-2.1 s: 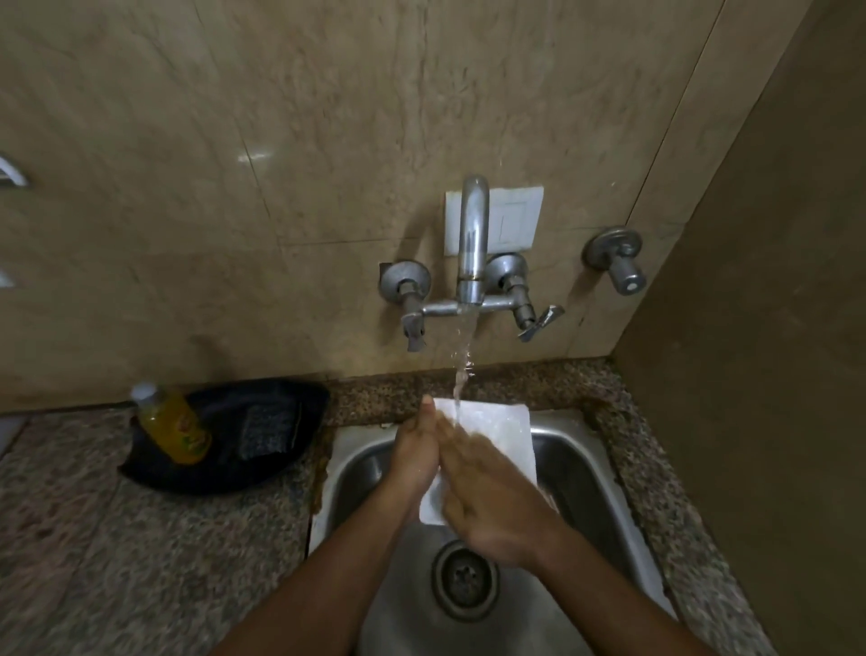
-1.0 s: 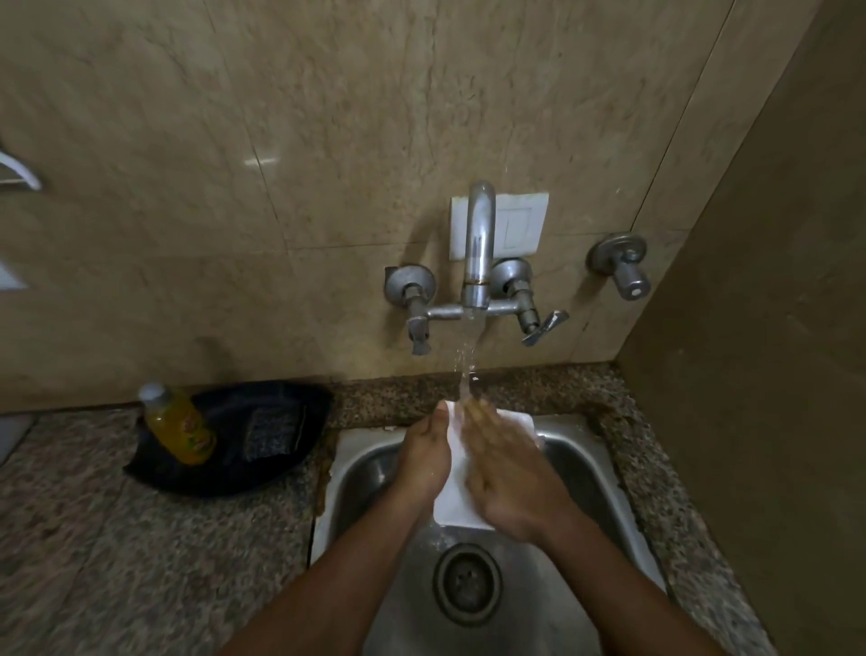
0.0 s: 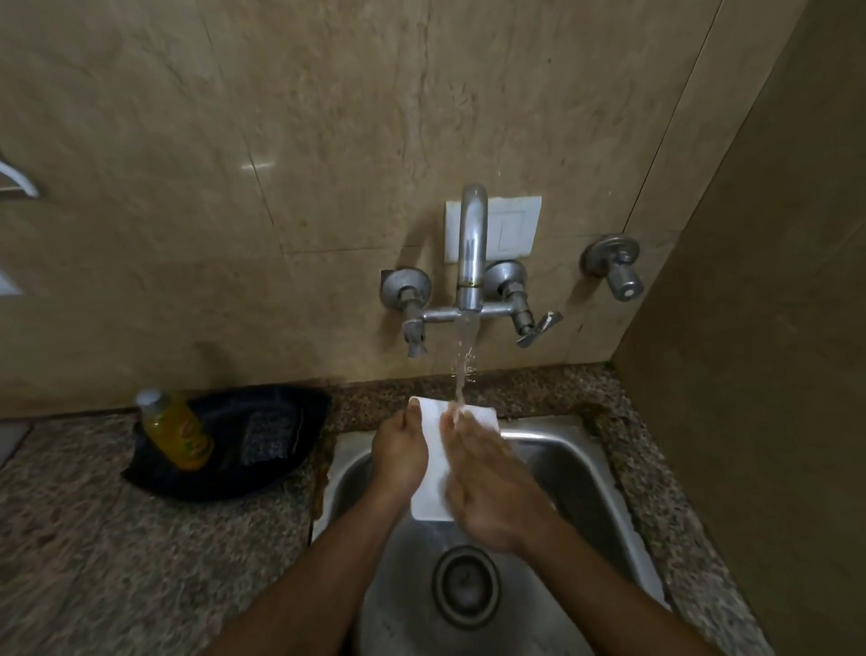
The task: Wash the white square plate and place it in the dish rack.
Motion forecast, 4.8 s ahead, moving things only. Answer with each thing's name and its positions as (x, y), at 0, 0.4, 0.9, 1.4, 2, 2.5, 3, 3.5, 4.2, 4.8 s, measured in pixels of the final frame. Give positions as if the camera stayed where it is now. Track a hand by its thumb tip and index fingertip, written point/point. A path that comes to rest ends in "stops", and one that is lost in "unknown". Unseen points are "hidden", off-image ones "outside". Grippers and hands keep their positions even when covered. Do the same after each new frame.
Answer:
white square plate: (455, 460) (444, 458) (437, 455) (424, 455) (423, 461) (431, 442) (430, 428) (440, 422) (460, 414) (475, 414)
left hand: (408, 399)/(428, 421) (399, 398)/(418, 424) (395, 391)/(411, 425) (383, 388)/(400, 422) (386, 393)/(397, 436) (381, 386)/(403, 415) (377, 376)/(401, 398) (385, 375)/(408, 389) (401, 369)/(423, 381) (418, 373)/(440, 387)
right hand: (451, 479)/(445, 416) (451, 464)/(450, 405) (447, 462)/(451, 406) (438, 487)/(440, 425) (443, 474)/(445, 415) (435, 499)/(430, 433) (443, 508)/(429, 435) (457, 516)/(439, 438) (460, 511)/(427, 465) (472, 499)/(454, 433)

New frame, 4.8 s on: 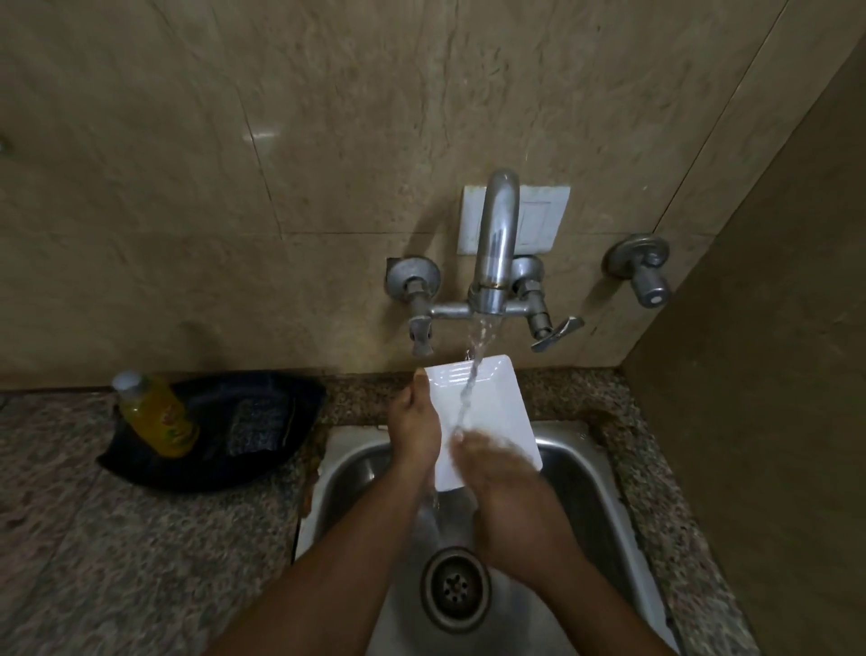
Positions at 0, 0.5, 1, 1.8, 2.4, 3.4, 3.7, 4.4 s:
white square plate: (479, 419) (487, 428) (497, 433) (495, 462) (479, 453) (484, 443) (465, 440) (467, 439)
left hand: (420, 371)/(443, 387) (431, 372)/(446, 384) (444, 367)/(458, 384) (446, 398)/(471, 414) (436, 386)/(458, 401) (430, 384)/(464, 404) (443, 433)/(458, 457) (441, 415)/(457, 405)
right hand: (472, 510)/(455, 438) (464, 549)/(438, 463) (465, 556)/(446, 463) (450, 502)/(447, 417) (461, 492)/(465, 429) (515, 458)/(506, 447) (513, 448)/(504, 430) (443, 433)/(473, 375)

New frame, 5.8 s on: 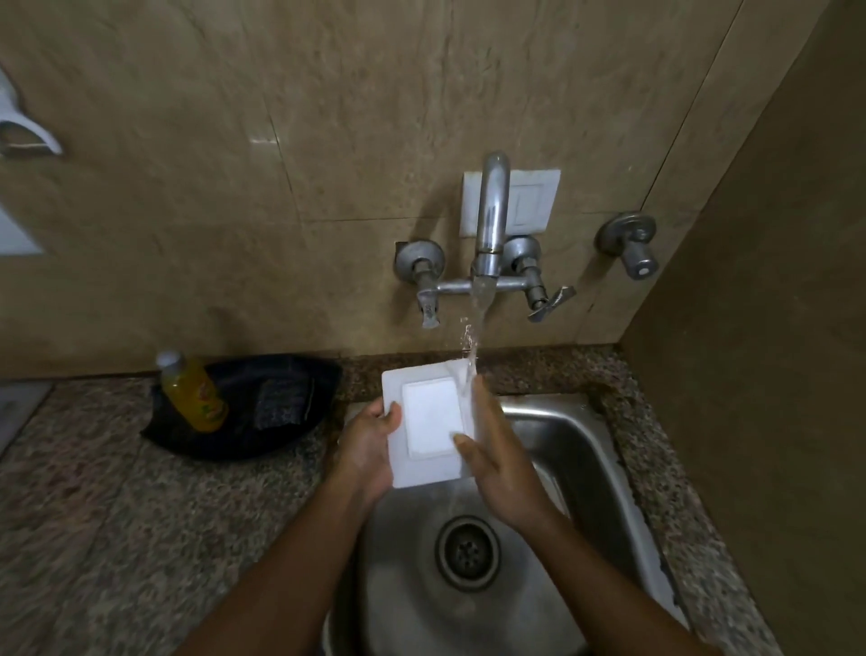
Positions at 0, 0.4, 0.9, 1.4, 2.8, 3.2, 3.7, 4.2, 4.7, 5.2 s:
white square plate: (432, 422) (490, 418) (495, 395) (463, 404) (434, 417) (465, 393) (481, 373) (492, 405) (462, 433) (485, 438)
left hand: (405, 404)/(416, 395) (456, 383)/(475, 389) (463, 378)/(482, 373) (427, 381)/(446, 385) (392, 399)/(404, 396) (428, 388)/(432, 388) (441, 362)/(446, 361) (465, 412)/(473, 390) (403, 425)/(412, 401) (446, 425)/(459, 419)
right hand: (453, 431)/(477, 376) (524, 423)/(508, 410) (462, 377)/(474, 338) (471, 438)/(475, 386) (477, 416)/(463, 396) (505, 392)/(492, 388) (522, 379)/(509, 372) (539, 391)/(510, 401) (497, 452)/(484, 410) (539, 334)/(538, 326)

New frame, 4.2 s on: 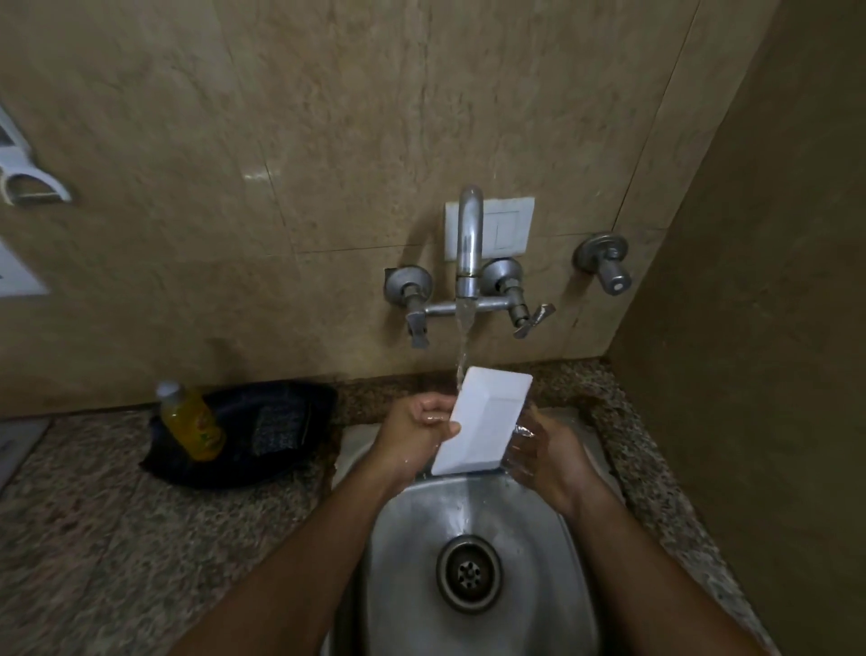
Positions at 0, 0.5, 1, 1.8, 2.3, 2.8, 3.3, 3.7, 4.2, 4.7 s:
white square plate: (483, 421) (456, 449) (478, 453) (443, 442) (426, 448) (415, 462) (415, 450) (422, 483) (430, 468) (344, 506)
left hand: (457, 428)/(464, 406) (398, 444)/(405, 420) (440, 442)/(452, 436) (399, 435)/(413, 420) (373, 459)/(377, 435) (360, 450)/(356, 446) (352, 446)/(342, 448) (367, 486)/(361, 475) (372, 470)/(371, 449) (276, 520)/(275, 509)
right hand: (528, 405)/(501, 417) (490, 467)/(476, 426) (523, 350)/(523, 342) (526, 343)/(528, 356) (479, 442)/(470, 421) (469, 463)/(469, 459) (476, 451)/(473, 444) (472, 476)/(475, 476) (479, 469)/(478, 444) (392, 498)/(405, 486)

